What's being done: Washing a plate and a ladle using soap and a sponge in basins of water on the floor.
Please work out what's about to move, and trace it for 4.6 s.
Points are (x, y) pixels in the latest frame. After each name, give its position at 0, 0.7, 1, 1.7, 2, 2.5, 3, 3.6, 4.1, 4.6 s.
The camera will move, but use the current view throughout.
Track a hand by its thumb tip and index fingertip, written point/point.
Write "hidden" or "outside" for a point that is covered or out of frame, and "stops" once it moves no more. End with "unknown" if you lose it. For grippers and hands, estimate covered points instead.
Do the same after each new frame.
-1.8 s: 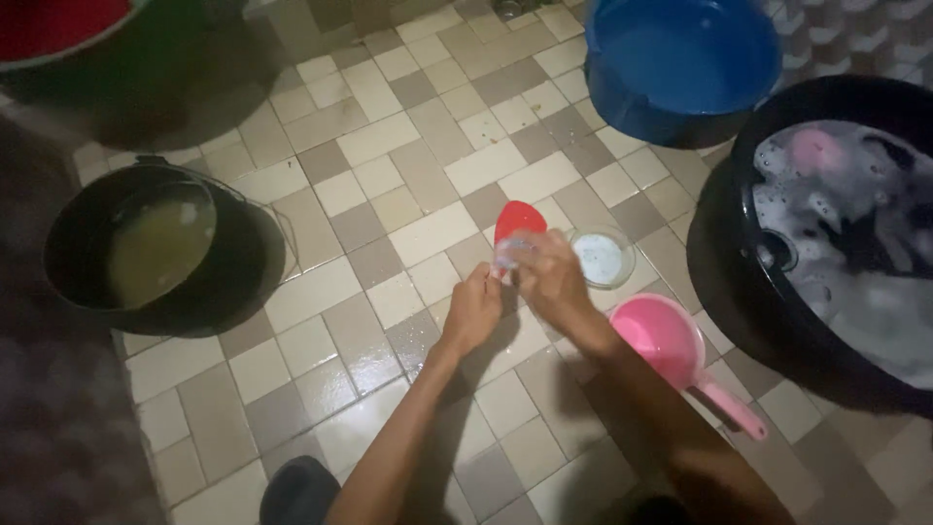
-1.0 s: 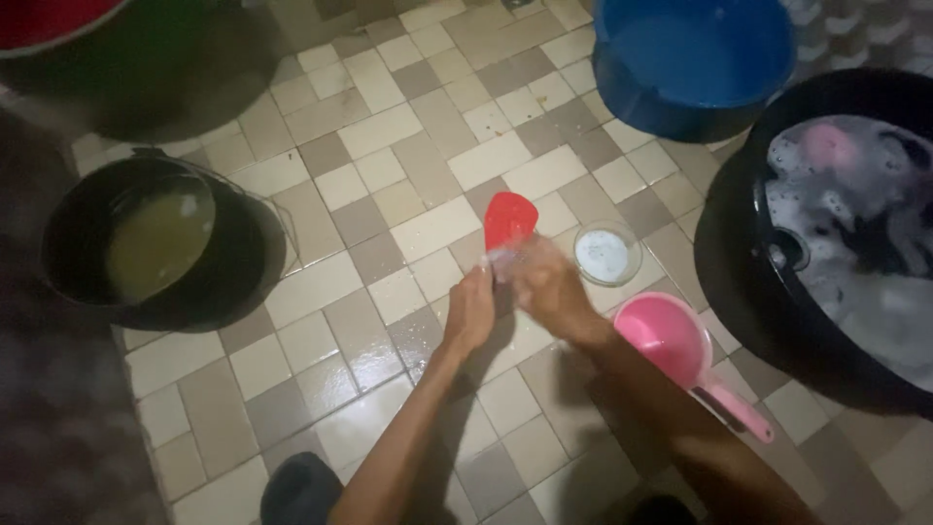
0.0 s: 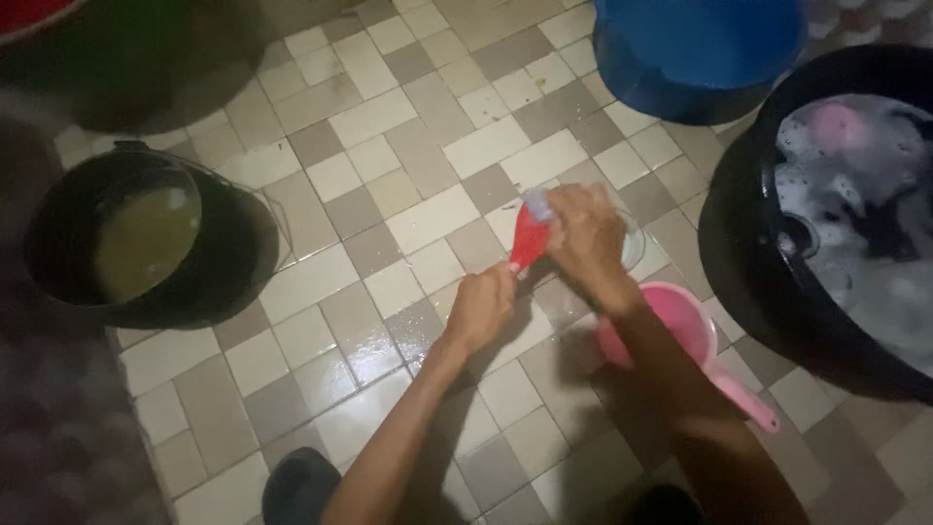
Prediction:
red plastic ladle: (529, 238) (518, 220) (515, 219) (515, 234) (525, 243) (500, 231) (523, 250) (524, 242) (528, 218) (511, 247)
gray-blue sponge: (538, 206) (515, 237) (506, 244) (528, 205) (532, 198) (607, 219) (608, 222) (608, 227) (504, 241) (520, 214)
left hand: (511, 271)/(508, 285) (497, 270)/(502, 280) (490, 264)/(495, 278) (491, 271)/(496, 282) (502, 275)/(500, 290) (475, 271)/(476, 279) (504, 280)/(491, 271) (503, 272)/(510, 284) (502, 265)/(514, 281) (501, 277)/(506, 280)
right hand: (548, 228)/(537, 204) (540, 245)/(525, 224) (530, 252)/(513, 236) (540, 228)/(527, 202) (547, 218)/(534, 197) (615, 223)/(612, 207) (600, 255)/(604, 251) (623, 235)/(614, 211) (505, 262)/(498, 239) (521, 223)/(519, 197)

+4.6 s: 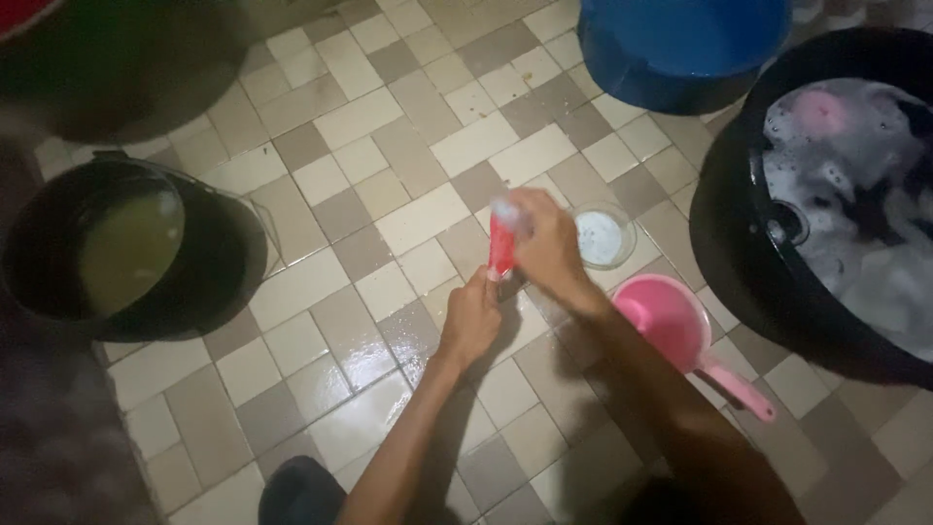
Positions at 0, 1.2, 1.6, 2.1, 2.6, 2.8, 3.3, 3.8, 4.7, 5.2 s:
red plastic ladle: (501, 248) (517, 199) (507, 223) (522, 200) (508, 242) (507, 249) (509, 237) (516, 232) (548, 234) (516, 243)
gray-blue sponge: (509, 214) (487, 232) (521, 190) (487, 227) (510, 203) (515, 215) (546, 221) (561, 216) (570, 182) (547, 210)
left hand: (492, 278)/(497, 280) (478, 260)/(496, 263) (497, 259)/(505, 274) (495, 266)/(506, 275) (498, 285)/(508, 279) (497, 283)/(505, 287) (494, 272)/(498, 290) (497, 270)/(502, 292) (518, 274)/(519, 289) (513, 277)/(515, 301)
right hand: (510, 223)/(508, 197) (488, 248)/(492, 212) (530, 207)/(527, 173) (511, 246)/(485, 220) (516, 226)/(511, 195) (530, 224)/(525, 202) (559, 206)/(545, 193) (525, 203)/(525, 212) (636, 163)/(579, 161) (537, 192)/(552, 195)

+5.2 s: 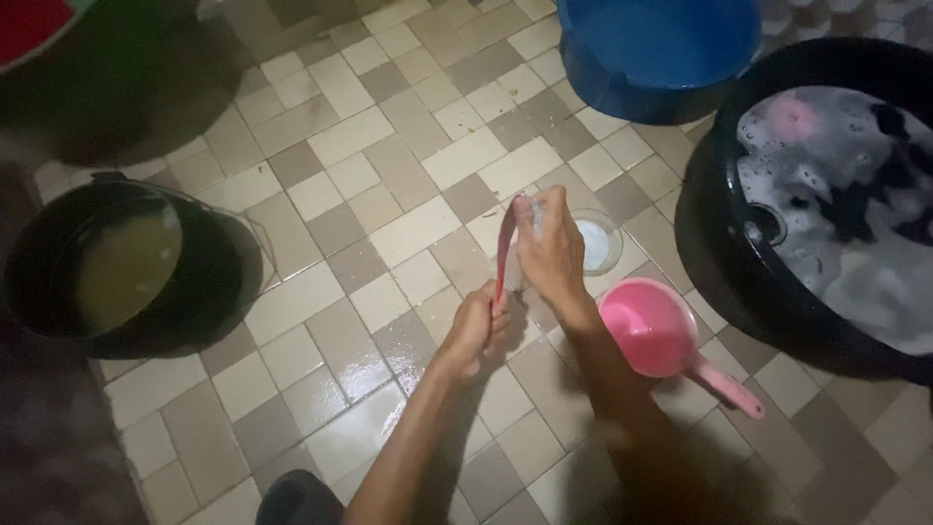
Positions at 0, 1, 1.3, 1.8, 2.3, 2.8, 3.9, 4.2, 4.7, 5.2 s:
red plastic ladle: (504, 251) (509, 224) (503, 229) (505, 244) (504, 243) (510, 231) (514, 245) (511, 248) (503, 216) (571, 192)
gray-blue sponge: (532, 219) (502, 264) (505, 257) (524, 244) (521, 249) (513, 273) (543, 211) (584, 208) (542, 220) (672, 233)
left hand: (502, 285)/(505, 308) (493, 290)/(499, 296) (493, 285)/(499, 300) (493, 282)/(496, 299) (489, 286)/(492, 304) (488, 293)/(490, 303) (496, 294)/(493, 310) (485, 292)/(484, 309) (476, 252)/(485, 266) (551, 239)/(557, 233)
right hand: (521, 201)/(537, 204) (495, 263)/(500, 250) (498, 253)/(499, 241) (518, 231)/(525, 221) (512, 235)/(515, 222) (506, 263)/(499, 249) (537, 201)/(526, 211) (557, 190)/(562, 198) (518, 221)/(531, 231) (648, 238)/(658, 228)

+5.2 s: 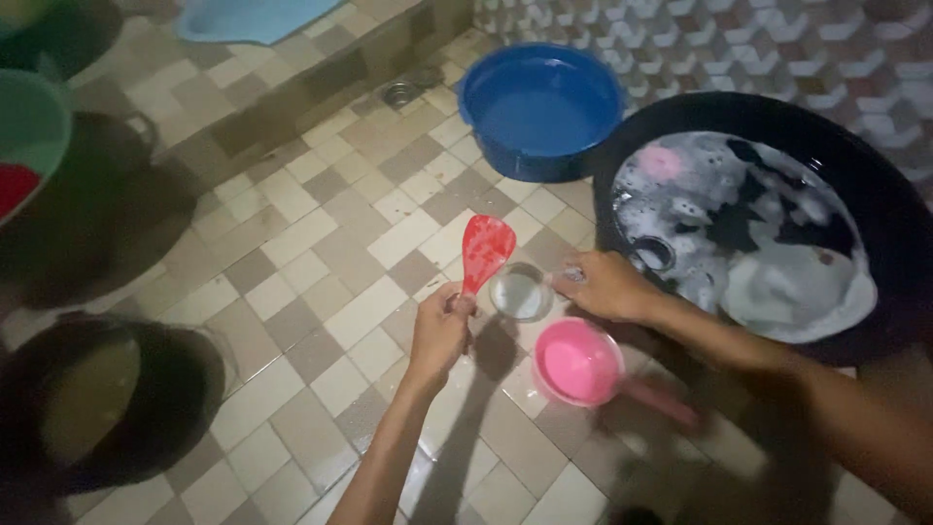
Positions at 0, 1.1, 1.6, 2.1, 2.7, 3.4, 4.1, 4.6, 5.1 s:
red plastic ladle: (483, 254) (620, 218) (635, 211) stops
gray-blue sponge: (573, 273) (718, 213) (683, 212) (531, 229) (516, 286) (516, 286) (521, 289) stops
left hand: (468, 298)/(475, 292) (622, 209)/(612, 200) (558, 228)/(556, 214) (444, 260)/(443, 248) (313, 307)/(315, 294) (229, 318)/(227, 306) (88, 337)/(84, 328) (91, 369)/(80, 373) (95, 387)/(87, 398)
right hand: (552, 281)/(563, 270) (688, 212)/(689, 219) (649, 212)/(653, 224) (526, 246)/(529, 227) (523, 294)/(524, 281) (520, 303)/(522, 286) (437, 276)/(442, 252) (222, 317)/(216, 304) (97, 354)/(95, 346)

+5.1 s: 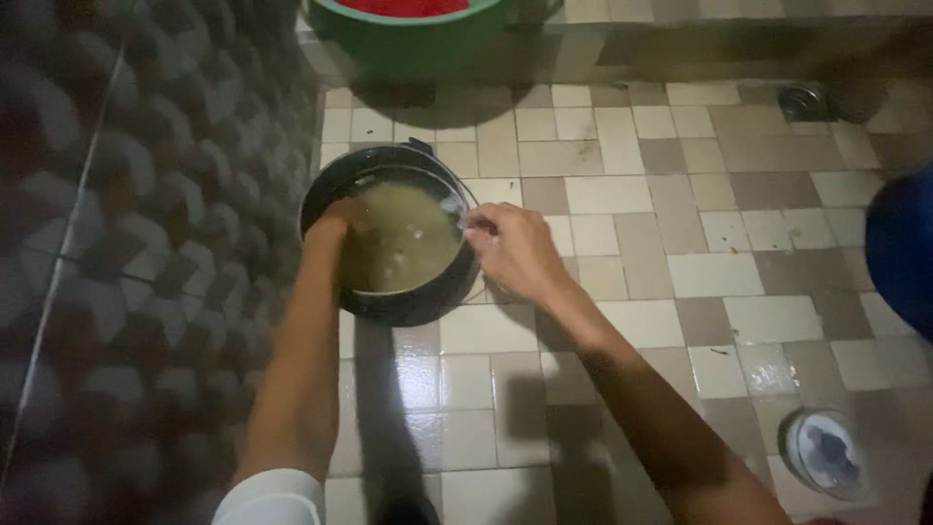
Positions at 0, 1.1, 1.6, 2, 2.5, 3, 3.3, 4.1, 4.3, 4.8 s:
white plate with flower pattern: hidden (399, 244) (405, 240) (399, 233) (375, 188) (364, 142) (482, 156) (681, 344) (673, 353) (690, 369)
left hand: (392, 218)/(375, 219) (381, 215)/(359, 232) (385, 207)/(384, 207) (375, 221)/(358, 220) (354, 171)/(338, 129) (333, 152)/(303, 112) (432, 164)/(424, 158) (640, 336)/(641, 329) (638, 360)/(633, 332) (653, 379)/(647, 354)
right hand: (471, 232)/(469, 219) (418, 228)/(429, 204) (438, 211)/(436, 184) (466, 207)/(468, 183) (567, 207)/(569, 174) (673, 248)/(676, 218) (750, 290)/(754, 266) (824, 449)/(836, 425) (789, 438)/(794, 410) (807, 443)/(814, 414)

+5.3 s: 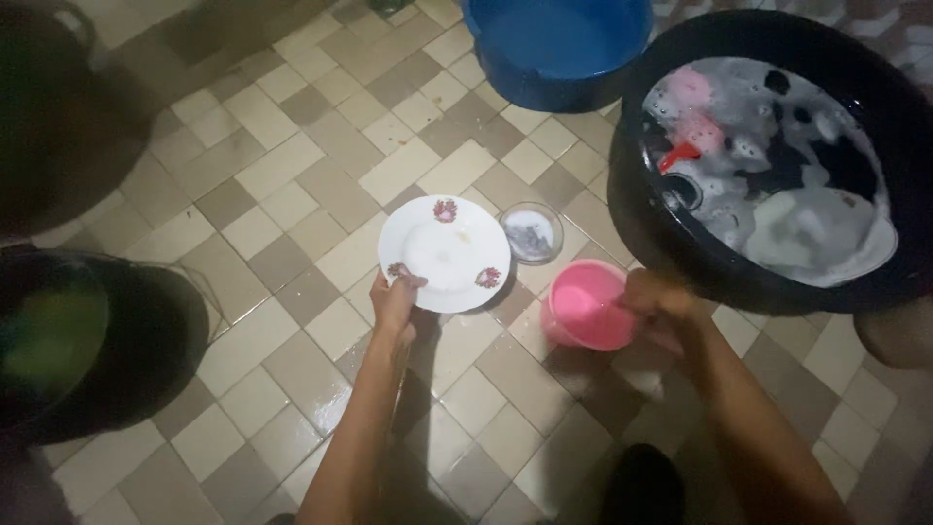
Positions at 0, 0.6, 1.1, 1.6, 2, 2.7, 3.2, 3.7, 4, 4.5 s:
gray-blue sponge: (531, 238) (531, 238) (531, 238) (531, 238) (531, 238) (531, 238) (531, 238) (531, 238) (511, 232) (515, 234)
white plate with flower pattern: (445, 254) (436, 257) (436, 269) (457, 269) (435, 249) (408, 242) (407, 246) (404, 248) (403, 251) (414, 249)
pink water dipper: (590, 306) (538, 275) (431, 249) (424, 209) (446, 202) (577, 288) (583, 300) (574, 305) stops
left hand: (420, 279)/(408, 260) (415, 281)/(404, 262) (417, 271)/(410, 261) (420, 269)/(413, 264) (414, 269)/(409, 261) (383, 267)/(382, 265) (369, 267)/(378, 262) (363, 268)/(375, 267) (361, 275)/(373, 270) (388, 272)/(385, 263)
right hand: (609, 292)/(629, 289) (574, 258)/(569, 225) (451, 224)/(430, 201) (445, 193)/(422, 165) (485, 162)/(460, 136) (621, 275)/(605, 249) (611, 299)/(615, 272) (547, 246)/(541, 222) (521, 246)/(516, 214) (527, 235)/(517, 223)

